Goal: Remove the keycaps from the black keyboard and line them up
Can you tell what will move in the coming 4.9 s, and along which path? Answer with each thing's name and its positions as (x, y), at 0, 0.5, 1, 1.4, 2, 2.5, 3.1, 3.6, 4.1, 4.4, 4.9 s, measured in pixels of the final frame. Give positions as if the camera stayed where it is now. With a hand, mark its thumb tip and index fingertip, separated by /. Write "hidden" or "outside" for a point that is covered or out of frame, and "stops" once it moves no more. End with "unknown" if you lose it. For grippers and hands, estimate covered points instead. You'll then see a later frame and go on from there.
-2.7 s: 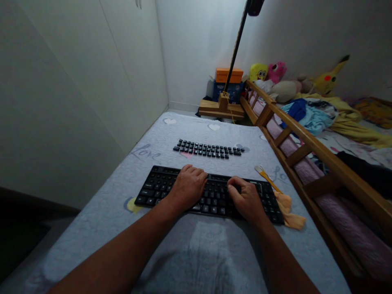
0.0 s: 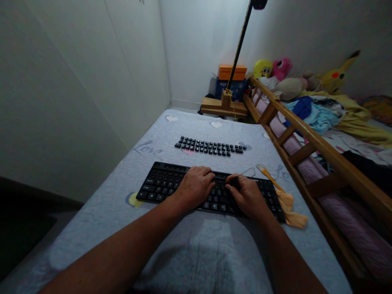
wire keycap puller with black handle: (235, 181) (234, 173) (232, 173) (235, 186) (239, 188) (238, 187) (240, 181) (240, 179) (239, 178) (240, 176) (236, 179)

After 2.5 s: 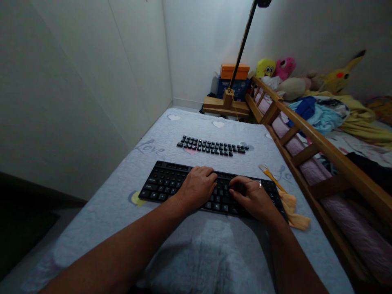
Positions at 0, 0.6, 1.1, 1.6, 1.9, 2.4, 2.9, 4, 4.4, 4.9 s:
wire keycap puller with black handle: (241, 187) (242, 181) (243, 180) (241, 178) (242, 176) (238, 179) (238, 182) (236, 182) (235, 173) (234, 169)
right hand: (233, 191)/(229, 188) (234, 184)/(231, 184) (235, 183)/(233, 182) (235, 181)/(232, 180) (236, 180)/(233, 179) (228, 182)/(229, 182) (229, 187)/(227, 184) (229, 186)/(226, 184) (228, 182)/(226, 182) (227, 179)/(227, 181)

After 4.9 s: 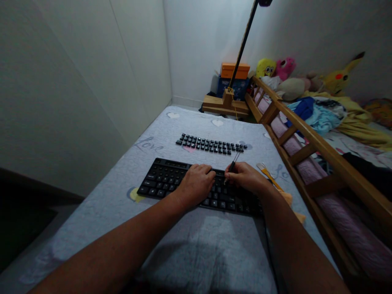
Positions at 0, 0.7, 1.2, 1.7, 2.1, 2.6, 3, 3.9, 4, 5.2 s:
wire keycap puller with black handle: (232, 167) (231, 167) (228, 173) (244, 154) (240, 149) (240, 150) (239, 147) (256, 189) (256, 192) (247, 199)
small black keycap: hidden (218, 174) (220, 172) (235, 155) stops
left hand: (214, 181)/(214, 179) (217, 181)/(217, 176) (217, 177)/(218, 173) (215, 178)/(216, 170) (213, 178)/(213, 174) stops
right hand: (225, 177)/(225, 178) (223, 175)/(220, 174) (224, 178)/(218, 173) (237, 159)/(235, 156) (238, 155)/(234, 152) (236, 155)/(234, 152) (237, 154)/(235, 152) (247, 187)/(244, 189) (247, 191)/(244, 194) (238, 199)/(236, 197)

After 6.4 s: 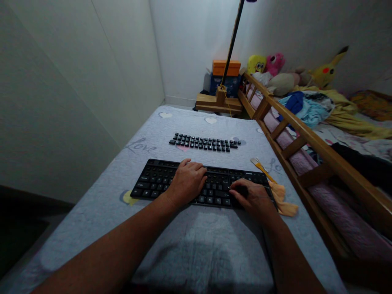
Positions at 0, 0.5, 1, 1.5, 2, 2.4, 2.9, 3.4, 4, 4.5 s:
wire keycap puller with black handle: (243, 190) (243, 187) (244, 188) (245, 182) (243, 184) (240, 182) (237, 181) (236, 177) stops
left hand: (206, 177)/(207, 175) (206, 177)/(207, 175) (206, 177)/(207, 175) (206, 178)/(207, 175) (209, 177)/(212, 174) (221, 185)/(227, 181) (224, 185)/(230, 181) (218, 179)/(222, 177) (209, 174)/(212, 172) (208, 175)/(211, 174)
right hand: (233, 190)/(231, 190) (233, 187)/(233, 188) (231, 188)/(235, 191) (233, 180)/(236, 184) (232, 181)/(233, 187) (235, 184)/(230, 184) (233, 184)/(226, 184) (232, 182)/(225, 180) (227, 182)/(224, 186) (231, 183)/(227, 184)

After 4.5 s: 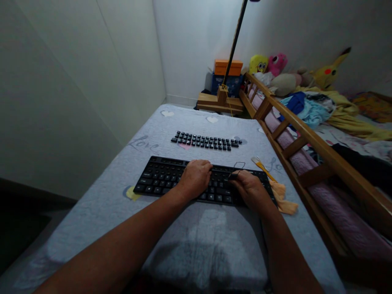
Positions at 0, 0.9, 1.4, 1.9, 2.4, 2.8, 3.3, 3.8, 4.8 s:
wire keycap puller with black handle: (235, 175) (237, 174) (234, 177) (236, 176) (234, 176) (235, 180) (238, 181) (241, 179) (242, 176)

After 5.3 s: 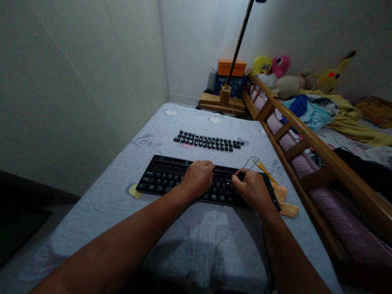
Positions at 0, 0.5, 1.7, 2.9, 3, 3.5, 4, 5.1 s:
wire keycap puller with black handle: (241, 175) (249, 164) (247, 176) (243, 173) (243, 173) (243, 175) (242, 174) (245, 150)
black keycap: hidden hidden hidden hidden hidden (222, 177) (224, 172) (242, 147)
left hand: (212, 172)/(214, 172) (212, 173)/(214, 173) (224, 180)/(226, 179) (223, 182)/(223, 181) (223, 181)/(223, 181) (222, 179)/(222, 179) (220, 175)/(221, 175) (204, 165)/(207, 166)
right hand: (234, 177)/(233, 183) (239, 167)/(240, 173) (233, 177)/(234, 181) (232, 178)/(233, 179) (232, 179)/(232, 179) (234, 181)/(234, 184) (232, 181)/(227, 176) (238, 152)/(242, 155)

